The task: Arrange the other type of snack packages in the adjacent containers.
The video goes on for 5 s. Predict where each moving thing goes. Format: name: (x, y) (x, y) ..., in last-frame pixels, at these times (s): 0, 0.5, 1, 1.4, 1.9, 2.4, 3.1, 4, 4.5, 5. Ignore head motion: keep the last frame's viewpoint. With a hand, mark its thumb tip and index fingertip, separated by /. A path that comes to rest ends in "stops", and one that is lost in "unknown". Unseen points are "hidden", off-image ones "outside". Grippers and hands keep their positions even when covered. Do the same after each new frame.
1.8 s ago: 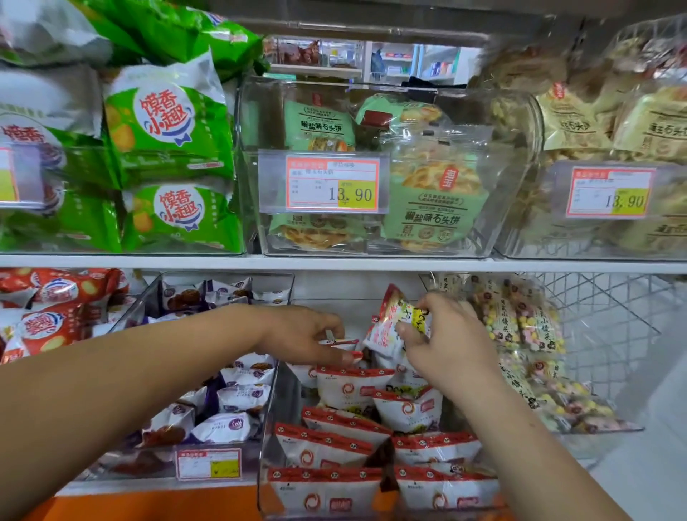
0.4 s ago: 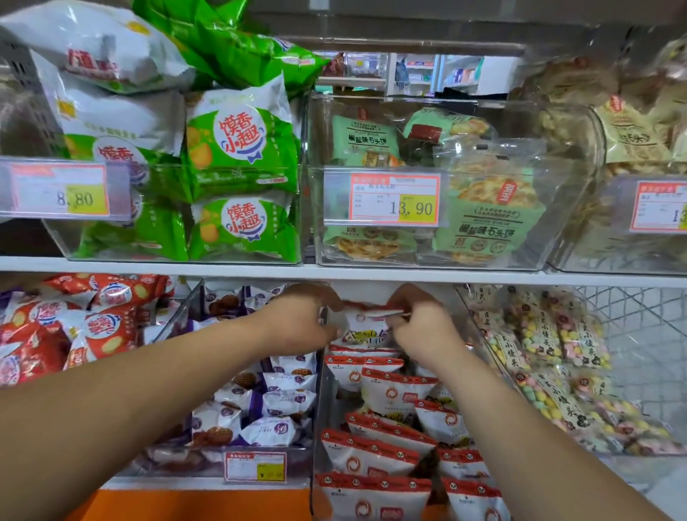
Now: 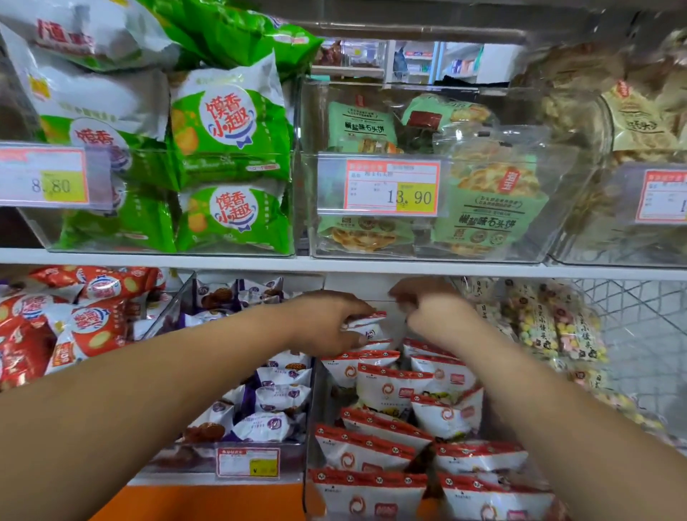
red-and-white snack packet: (365, 328) (378, 333) (368, 334) (357, 336) (357, 336) (357, 336) (357, 336) (357, 336) (357, 316) hidden
red-and-white snack packet: (427, 350) (416, 329) (425, 347) (425, 347) (425, 347) (425, 347) (425, 347) (425, 347) (420, 328) (426, 320)
red-and-white snack packet: (354, 366) (354, 366) (354, 366) (360, 361) (357, 363) (359, 334) (363, 350) stops
left hand: (367, 334)/(377, 305) (363, 327)/(377, 311) (371, 314)/(372, 300) (344, 343)/(355, 345) (360, 348)/(359, 348) (356, 344)/(358, 323) (349, 351)/(354, 327) (347, 396)/(350, 397) (349, 304)/(354, 300) (408, 320)/(410, 319)
right hand: (402, 307)/(388, 297) (429, 319)/(416, 318) (409, 373)/(417, 379) (387, 385)/(387, 378) (387, 353)/(379, 340) (373, 355)/(363, 301) (390, 361)/(401, 345) (399, 397)/(377, 390) (439, 335)/(431, 326) (433, 316)/(413, 306)

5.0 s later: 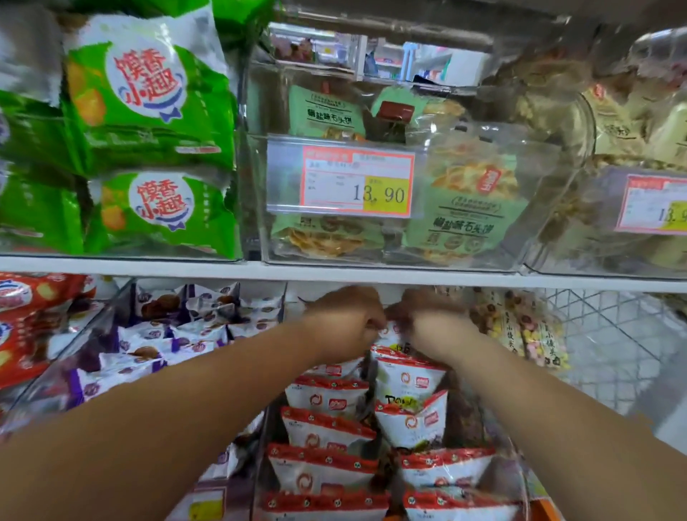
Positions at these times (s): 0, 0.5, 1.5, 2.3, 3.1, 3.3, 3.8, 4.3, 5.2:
red-and-white snack packet: hidden hidden (358, 334) (397, 342) (400, 382) (405, 373) (392, 372) (402, 400) (408, 388)
left hand: (374, 330)/(377, 329) (379, 339)/(381, 335) (340, 301)/(331, 309) (347, 347)/(342, 356) (330, 346)/(307, 355) (335, 336)/(315, 348) (323, 314)/(327, 320) (332, 369)/(329, 376) (321, 360)/(322, 331)
right hand: (400, 324)/(379, 314) (403, 345)/(398, 340) (360, 337)/(372, 313) (392, 340)/(406, 317) (382, 395)/(406, 355) (363, 376)/(378, 312) (399, 357)/(384, 303) (398, 395)/(379, 337) (406, 379)/(395, 325)

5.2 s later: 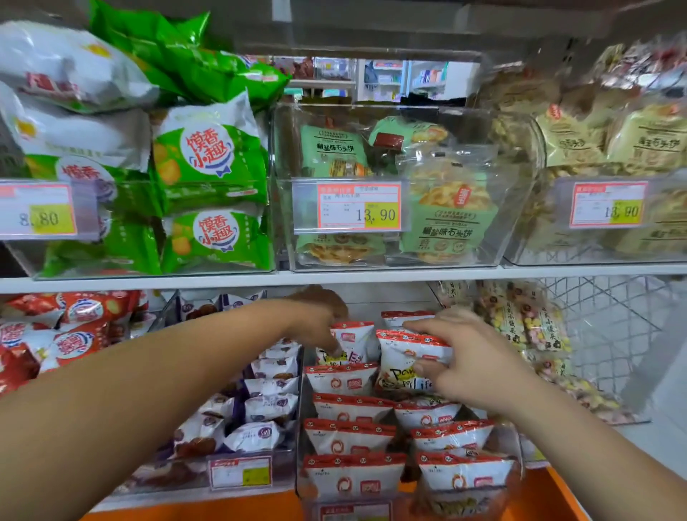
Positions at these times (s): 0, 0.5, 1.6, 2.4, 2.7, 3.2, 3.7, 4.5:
red-and-white snack packet: (411, 362) (393, 327) (339, 347) (347, 345) (345, 351) (341, 353) (345, 352) (346, 361)
red-and-white snack packet: (406, 320) hidden hidden (378, 313) (364, 308) (334, 321) (345, 324) (335, 327)
red-and-white snack packet: (348, 343) (351, 362) hidden hidden hidden hidden hidden hidden
left hand: (341, 351)/(341, 327) (337, 370)/(343, 365) (320, 345)/(344, 313) (330, 344)/(345, 321) (322, 359)/(330, 353) (325, 345)/(333, 307) (337, 344)/(336, 319) (333, 316)/(335, 317)
right hand: (414, 362)/(403, 317) (398, 329)/(404, 308) (344, 346)/(333, 327) (389, 313)/(399, 305) (376, 303)/(376, 289) (354, 324)/(342, 318) (377, 369)/(364, 363) (365, 334)/(366, 338)

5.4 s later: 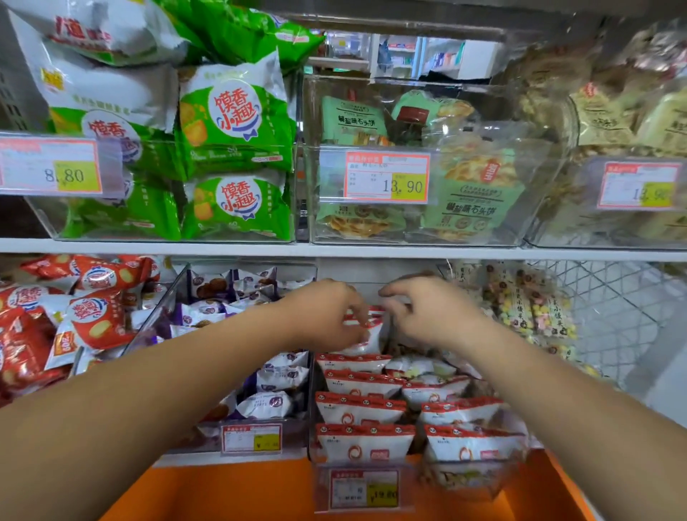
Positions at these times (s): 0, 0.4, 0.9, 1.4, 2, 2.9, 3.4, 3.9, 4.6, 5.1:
red-and-white snack packet: (419, 368) (419, 368) (419, 368) (419, 368) (432, 356) (439, 341) (440, 356) (439, 361) (445, 372) (450, 417)
red-and-white snack packet: hidden (463, 342) (434, 300) (437, 326) (448, 318) (429, 325) stops
left hand: (364, 331)/(361, 328) (360, 382)/(369, 388) (351, 343)/(350, 329) (407, 369)/(397, 362) (416, 328)/(421, 329) (408, 343)/(398, 333) (397, 352)/(398, 349) (406, 326)/(412, 321) (398, 338)/(403, 338) (368, 369)/(368, 328)
right hand: (385, 303)/(378, 287) (469, 340)/(447, 305) (447, 307)/(438, 279) (429, 336)/(426, 320) (428, 328)/(414, 310) (447, 340)/(455, 326) (445, 342)/(413, 328) (432, 356)/(422, 336) (422, 347)/(419, 330) (416, 343)/(418, 316)

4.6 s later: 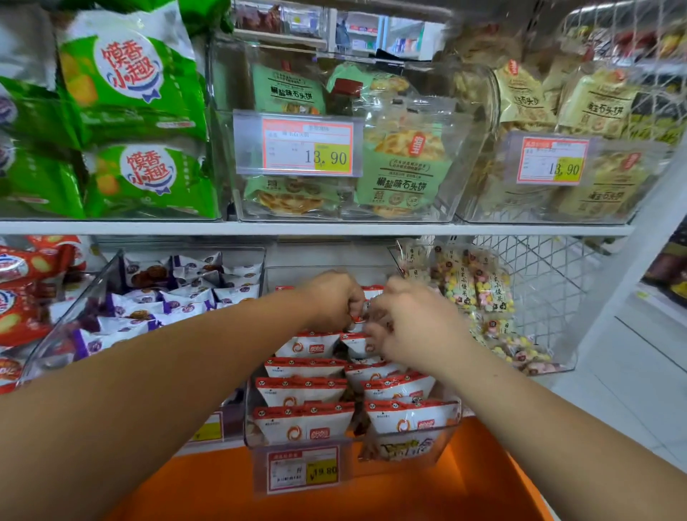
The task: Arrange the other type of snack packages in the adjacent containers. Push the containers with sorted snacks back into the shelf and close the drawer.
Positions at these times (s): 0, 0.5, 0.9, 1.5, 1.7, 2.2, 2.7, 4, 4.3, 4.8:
clear plastic bin of red-and-white snack packets: (354, 385) (354, 385) (354, 385) (354, 385) (354, 385) (341, 381) (340, 347) (341, 328) (336, 334) (338, 348)
left hand: (346, 319)/(350, 319) (310, 350)/(313, 310) (311, 360)/(304, 324) (321, 407)/(321, 376) (330, 468)/(317, 430) (311, 496)/(322, 423) (311, 443)/(315, 383) (308, 388)/(311, 369) (307, 392)/(309, 386) (314, 423)/(312, 395)
right hand: (365, 326)/(364, 310) (360, 322)/(364, 296) (339, 333)/(333, 310) (359, 396)/(359, 349) (351, 426)/(359, 369) (402, 484)/(381, 437) (379, 403)/(370, 390) (383, 384)/(375, 366) (369, 391)/(367, 378) (369, 405)/(365, 396)

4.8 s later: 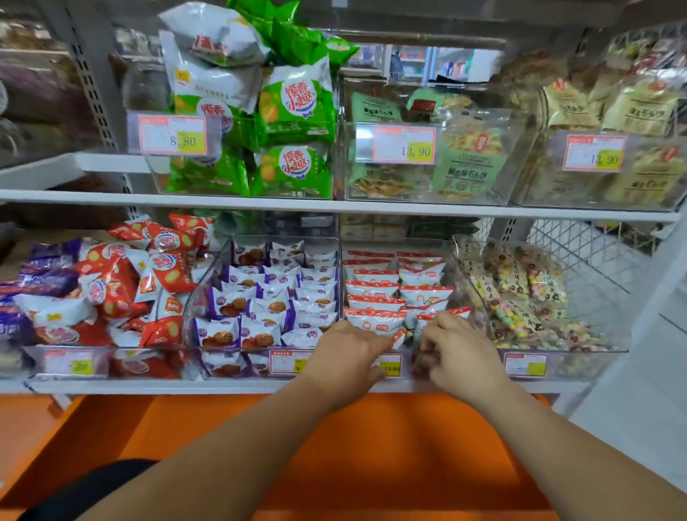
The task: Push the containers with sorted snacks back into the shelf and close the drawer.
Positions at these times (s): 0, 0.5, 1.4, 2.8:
orange drawer: (322, 457) (322, 457) (322, 457) (326, 439)
left hand: (388, 366)/(386, 346) (368, 357)/(369, 333) (322, 423)/(320, 404) (312, 435)/(308, 407)
right hand: (432, 360)/(429, 352) (396, 358)/(391, 333) (326, 412)/(325, 392) (344, 446)/(349, 412)

